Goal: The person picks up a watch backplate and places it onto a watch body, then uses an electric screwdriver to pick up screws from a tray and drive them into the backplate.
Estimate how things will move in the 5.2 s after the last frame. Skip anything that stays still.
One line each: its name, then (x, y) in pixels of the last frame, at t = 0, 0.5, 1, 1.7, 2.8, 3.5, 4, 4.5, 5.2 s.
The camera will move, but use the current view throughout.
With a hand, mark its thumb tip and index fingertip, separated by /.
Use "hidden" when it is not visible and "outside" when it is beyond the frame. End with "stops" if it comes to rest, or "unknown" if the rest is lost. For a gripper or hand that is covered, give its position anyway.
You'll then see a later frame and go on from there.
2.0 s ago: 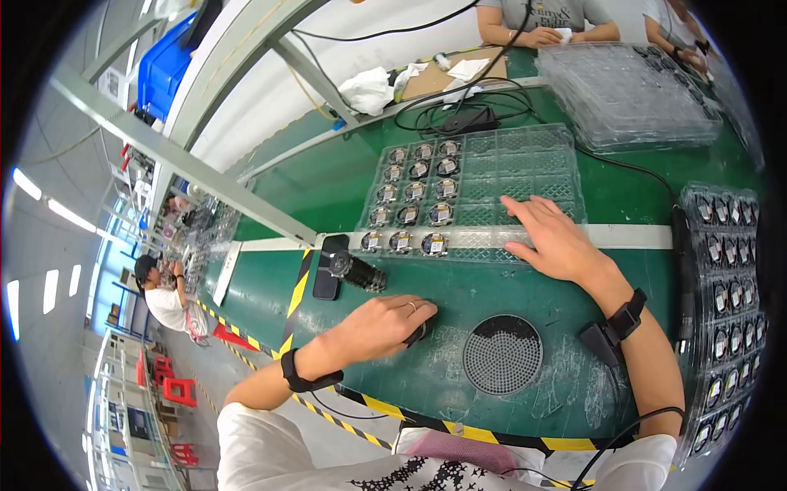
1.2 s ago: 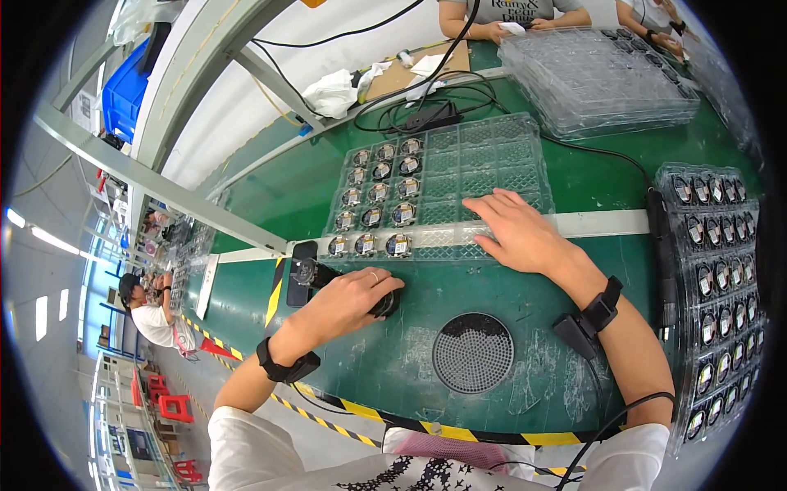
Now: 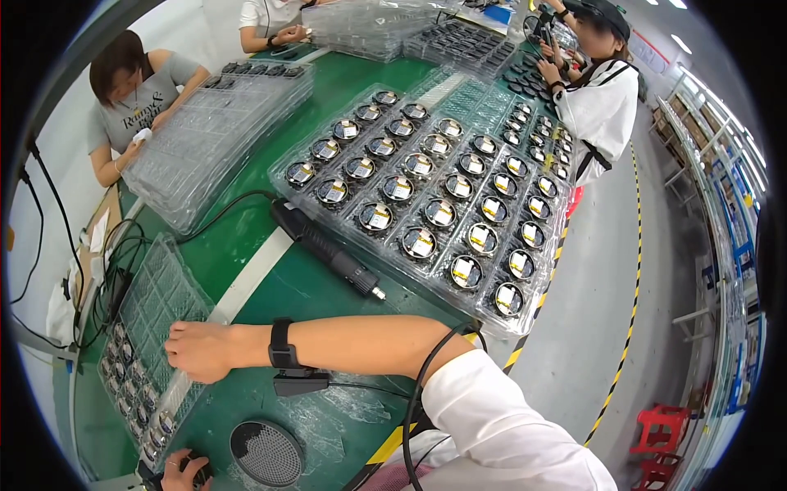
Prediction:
left hand: (204, 480)/(201, 462) (193, 477)/(189, 459) (191, 474)/(188, 455) (194, 475)/(189, 454) (199, 474)/(188, 451) (200, 475)/(179, 443) stops

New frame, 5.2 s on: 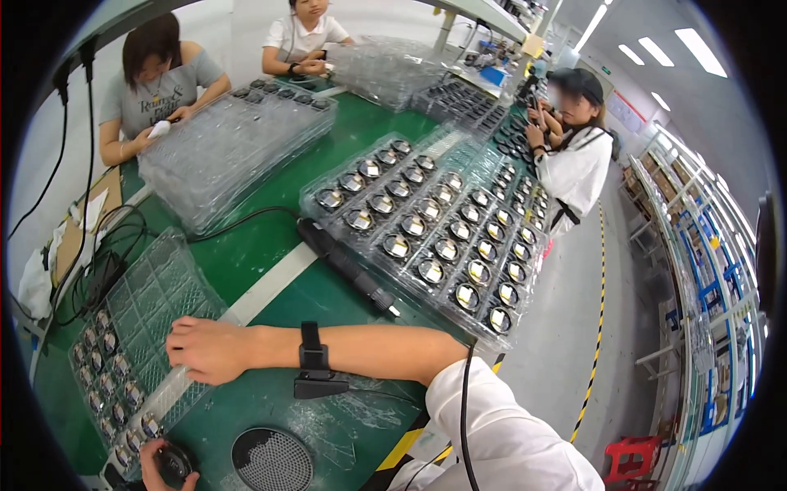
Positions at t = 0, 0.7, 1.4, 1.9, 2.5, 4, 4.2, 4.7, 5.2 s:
round black watch body: (172, 464) (174, 460) (184, 465) (191, 465) (188, 465) (193, 467) (195, 467) (196, 465) (204, 460)
left hand: (193, 475)/(160, 442) (174, 473)/(159, 446) (174, 477)/(165, 460) (181, 477)/(171, 465) (179, 476)/(170, 467) (186, 485)/(175, 474) (186, 483)/(175, 476) (188, 482)/(173, 471) (198, 477)/(188, 472)

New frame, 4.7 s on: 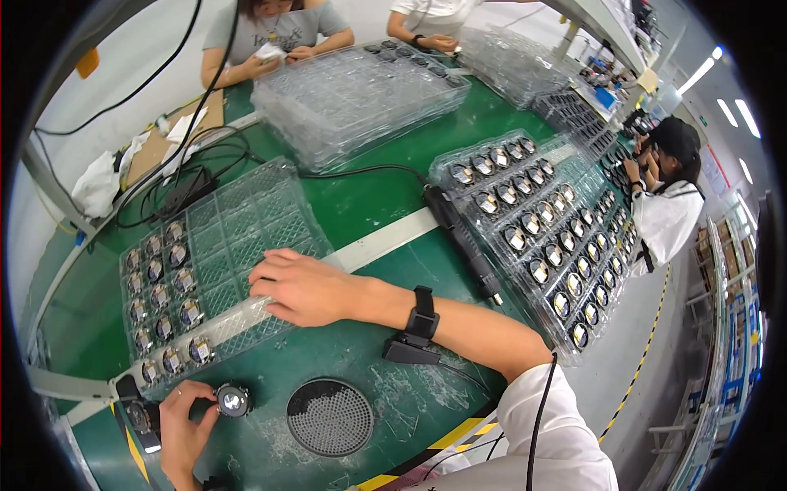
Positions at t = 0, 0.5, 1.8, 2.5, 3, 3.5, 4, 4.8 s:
round black watch body: (232, 400) (246, 398) (257, 395) (248, 403) (242, 402) (235, 411) stops
left hand: (216, 415)/(205, 400) (231, 413)/(222, 406) (272, 406)/(258, 367) (269, 416)/(260, 393) (252, 414)/(253, 394) (241, 422)/(242, 401) stops
right hand: (274, 311)/(261, 295) (279, 309)/(259, 293) (287, 299)/(265, 286) (286, 304)/(264, 290) (272, 312)/(261, 298) (269, 313)/(258, 299) (268, 313)/(257, 300) (276, 314)/(263, 299)

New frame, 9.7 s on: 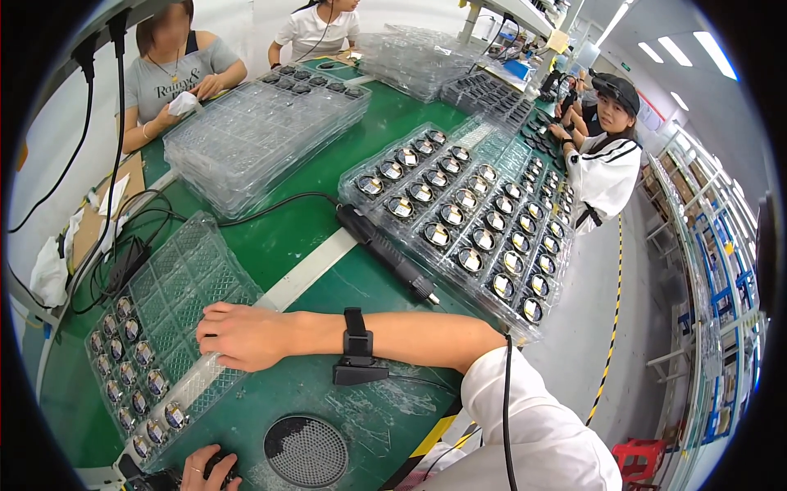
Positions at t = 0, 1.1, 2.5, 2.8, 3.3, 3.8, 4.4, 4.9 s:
left hand: (230, 481)/(229, 459) (215, 480)/(210, 458) (220, 484)/(217, 467) stops

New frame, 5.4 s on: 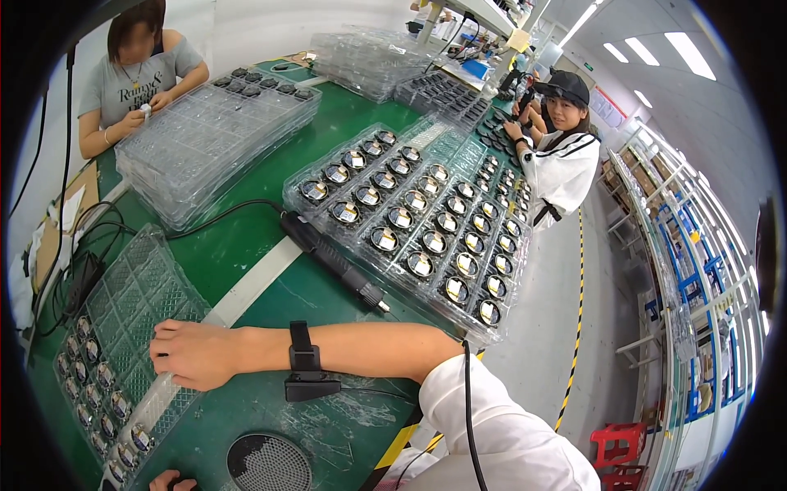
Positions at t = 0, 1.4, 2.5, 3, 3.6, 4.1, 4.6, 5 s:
round black watch body: hidden hidden outside (173, 480) (168, 477) (168, 490) (169, 484) (169, 484)
round gray perforated screw tray: (269, 466) (269, 466) (269, 466) (269, 466) (269, 466) (271, 471) (236, 432) (230, 422)
left hand: outside/(189, 483) outside/(188, 481) outside/(190, 484) (190, 490)/(156, 456) outside/(153, 463) outside/(154, 482) outside outside/(294, 485)
right hand: (180, 383)/(168, 375) (180, 382)/(170, 374) (184, 381)/(168, 372) (186, 377)/(166, 370) (186, 394)/(157, 389) outside/(230, 478) (277, 475)/(197, 439) (267, 465)/(193, 424)

